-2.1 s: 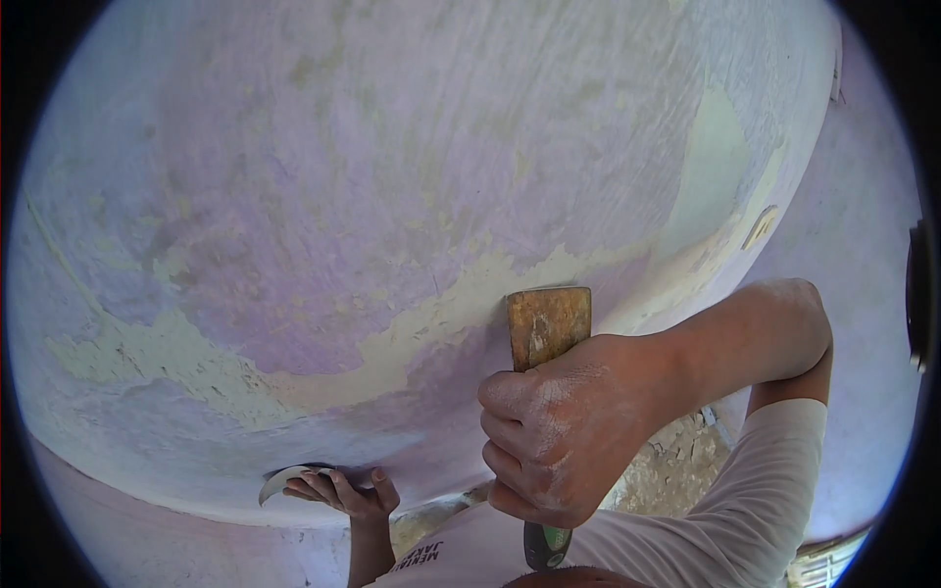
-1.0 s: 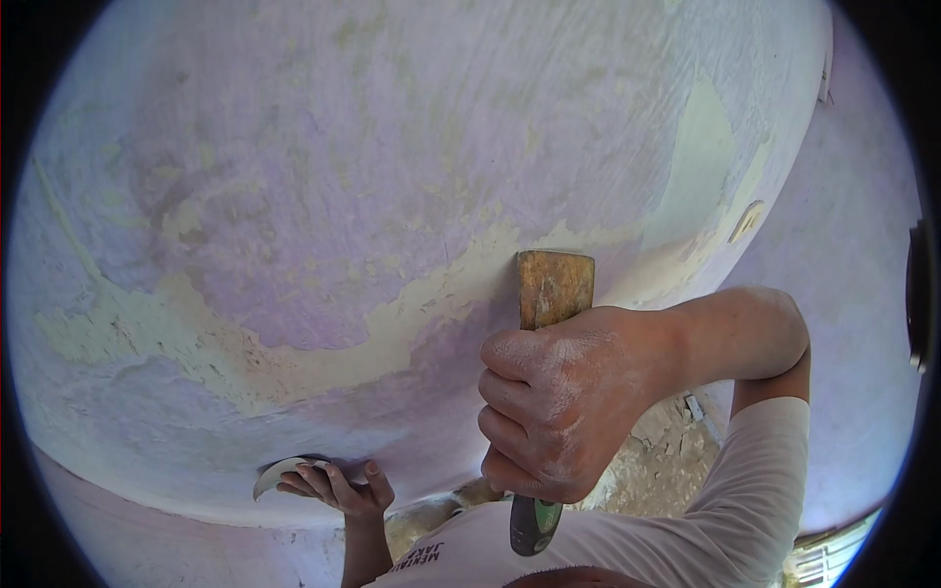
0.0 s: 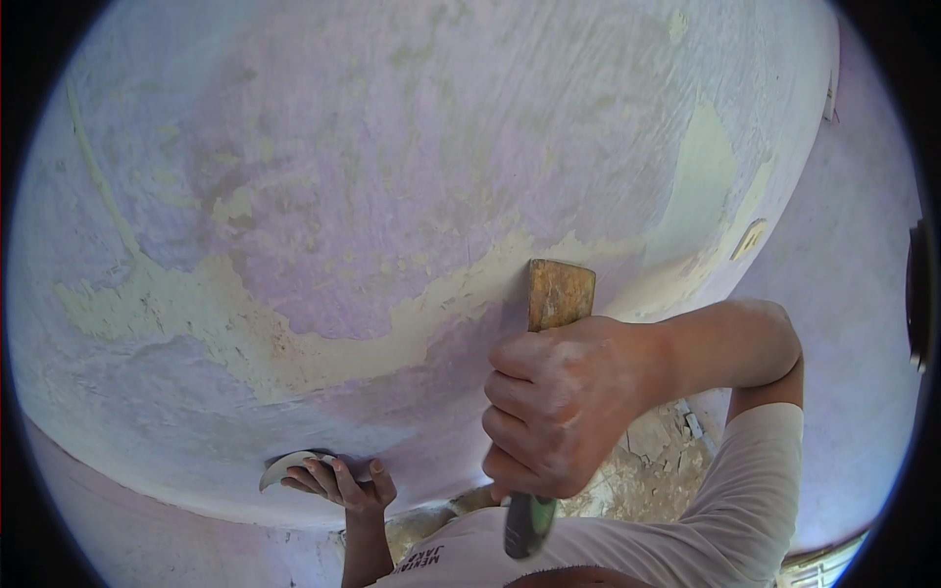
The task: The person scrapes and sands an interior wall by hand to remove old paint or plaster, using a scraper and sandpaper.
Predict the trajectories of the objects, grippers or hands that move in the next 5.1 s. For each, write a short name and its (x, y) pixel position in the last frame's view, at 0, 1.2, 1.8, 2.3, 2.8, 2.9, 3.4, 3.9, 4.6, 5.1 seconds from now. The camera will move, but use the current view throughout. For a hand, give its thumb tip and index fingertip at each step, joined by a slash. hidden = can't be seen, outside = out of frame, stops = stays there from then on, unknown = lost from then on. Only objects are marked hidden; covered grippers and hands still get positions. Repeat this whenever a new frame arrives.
paint scraper with rusty blade and green-black handle: (560, 306) (553, 328) (569, 294) (563, 304) (561, 319) (584, 266) (567, 300) (567, 299) (557, 326) (565, 314)
right hand: (500, 456)/(553, 425) (495, 469)/(549, 434) (493, 466)/(548, 423) (501, 466)/(549, 432) (499, 472)/(555, 431) (489, 453)/(559, 404) (498, 466)/(548, 429) (495, 469)/(549, 431) (505, 460)/(546, 432) (496, 470)/(553, 427)

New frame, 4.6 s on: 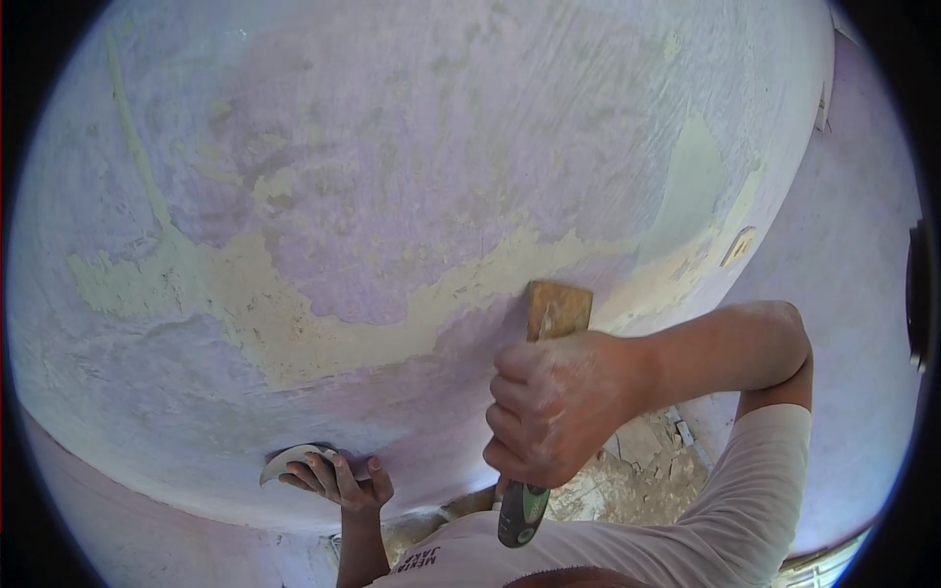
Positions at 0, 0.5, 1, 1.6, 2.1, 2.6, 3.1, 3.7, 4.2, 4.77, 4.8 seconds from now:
paint scraper with rusty blade and green-black handle: (557, 320) (565, 307) (571, 301) (569, 296) (556, 314) (564, 288) (564, 291) (559, 298) (559, 299) (558, 307) (553, 324)
right hand: (508, 451)/(549, 419) (500, 458)/(556, 413) (499, 454)/(557, 410) (497, 467)/(554, 416) (491, 470)/(542, 428) (482, 438)/(539, 403) (491, 432)/(539, 408) (486, 447)/(534, 407) (485, 456)/(537, 416) stops

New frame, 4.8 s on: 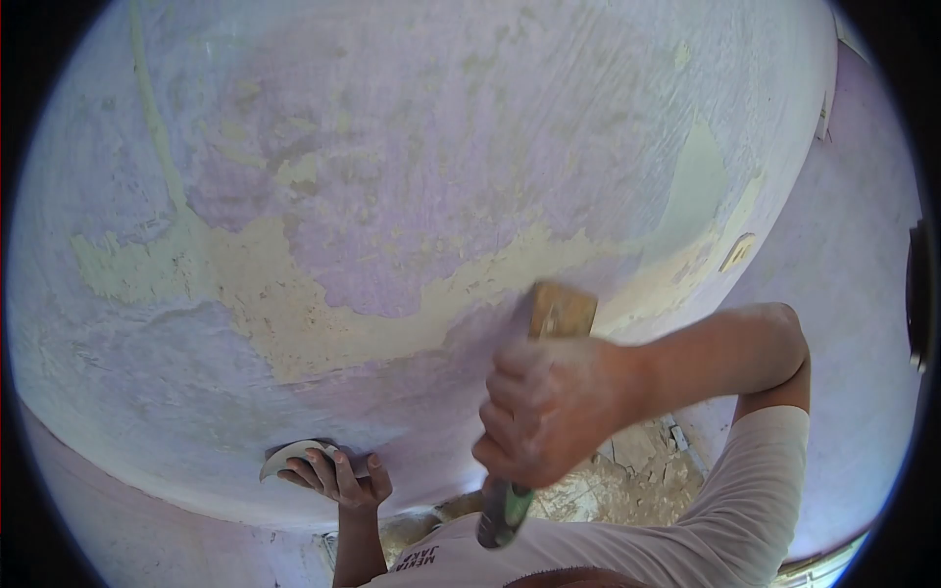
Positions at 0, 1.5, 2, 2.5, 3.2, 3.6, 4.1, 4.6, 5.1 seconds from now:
paint scraper with rusty blade and green-black handle: (560, 322) (595, 320) (624, 283) (619, 277) (651, 292) (613, 297) (611, 294) (612, 301) (574, 448)
pale sandpaper sheet: hidden (292, 454) (288, 454) (288, 454) (288, 455) (288, 454) (287, 454) (297, 460) (309, 466)
right hand: (488, 454)/(543, 417) (628, 496)/(657, 420) (842, 312)/(764, 311) (823, 310)/(748, 306) (821, 332)/(762, 335) (798, 334)/(727, 343) (793, 332)/(723, 339) (786, 327)/(716, 332) (573, 467)/(567, 459)

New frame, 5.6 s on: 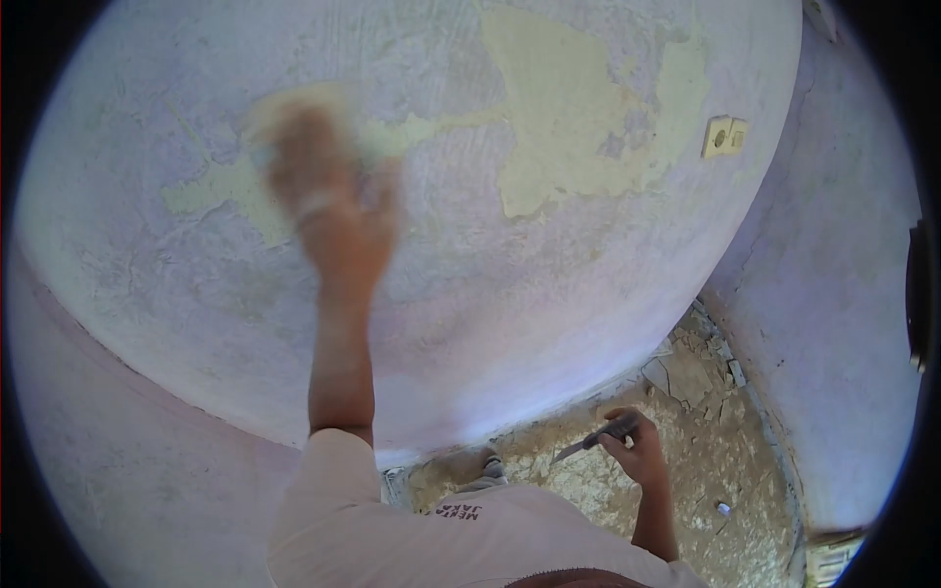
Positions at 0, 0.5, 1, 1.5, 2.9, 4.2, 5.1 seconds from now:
paint scraper with rusty blade and green-black handle: (593, 440) (652, 484) (580, 494) (485, 342) (469, 153) (501, 136) (506, 151)
pale sandpaper sheet: (298, 118) (344, 142) (241, 317) (244, 327) stops
left hand: (401, 165)/(338, 107) (378, 206)/(370, 148) (288, 331)/(250, 308) (285, 339)/(249, 320) stops
right hand: (603, 440)/(610, 423) (673, 504)/(688, 489) (573, 516)/(581, 484) (492, 381)/(502, 328) (475, 186)/(487, 139) (501, 171)/(517, 126) (508, 180)/(521, 136)

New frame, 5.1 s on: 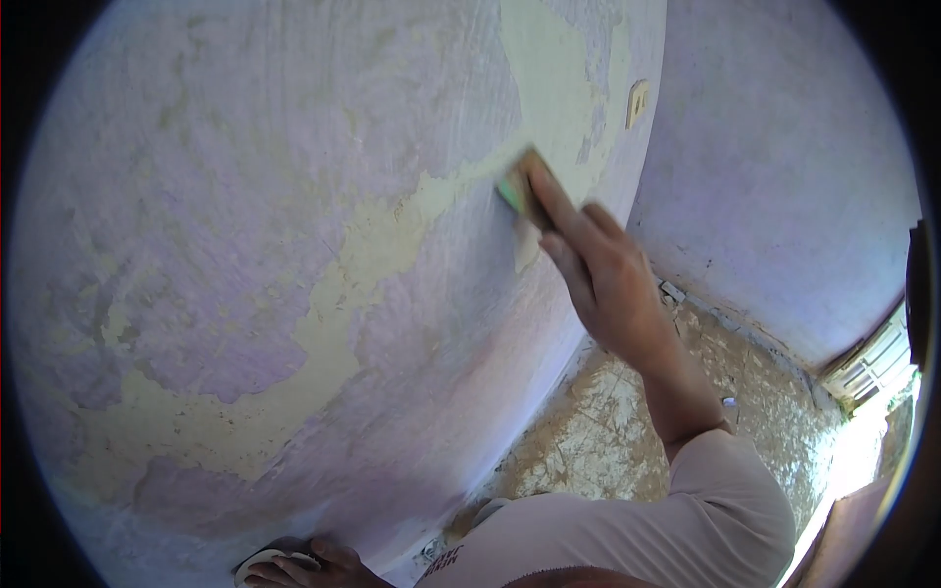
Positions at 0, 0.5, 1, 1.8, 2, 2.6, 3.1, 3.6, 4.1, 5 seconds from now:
paint scraper with rusty blade and green-black handle: (529, 198) (528, 177) (532, 203) (538, 219) (533, 184) (526, 149) (517, 200) (516, 191) (523, 203) (519, 185)
right hand: (547, 237)/(543, 173) (542, 215)/(539, 140) (545, 245)/(546, 172) (531, 255)/(548, 169) (533, 228)/(548, 142) (525, 186)/(544, 100) (519, 236)/(536, 146) (507, 226)/(530, 136) (525, 246)/(538, 162) (514, 221)/(534, 138)

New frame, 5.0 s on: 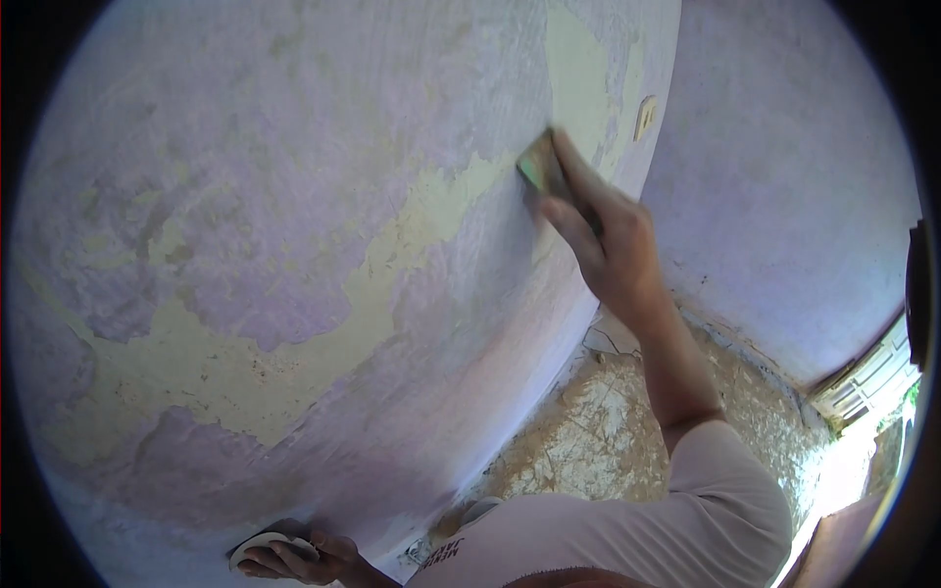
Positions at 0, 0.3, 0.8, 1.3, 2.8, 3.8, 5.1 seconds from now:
paint scraper with rusty blade and green-black handle: (548, 176) (555, 227) (555, 181) (545, 122) (552, 200) (551, 210) (560, 152)
right hand: (544, 207)/(564, 136) (547, 249)/(566, 181) (549, 210)/(571, 143) (542, 156)/(566, 88) (545, 231)/(562, 161) (545, 228)/(565, 159) (553, 178)/(574, 120)

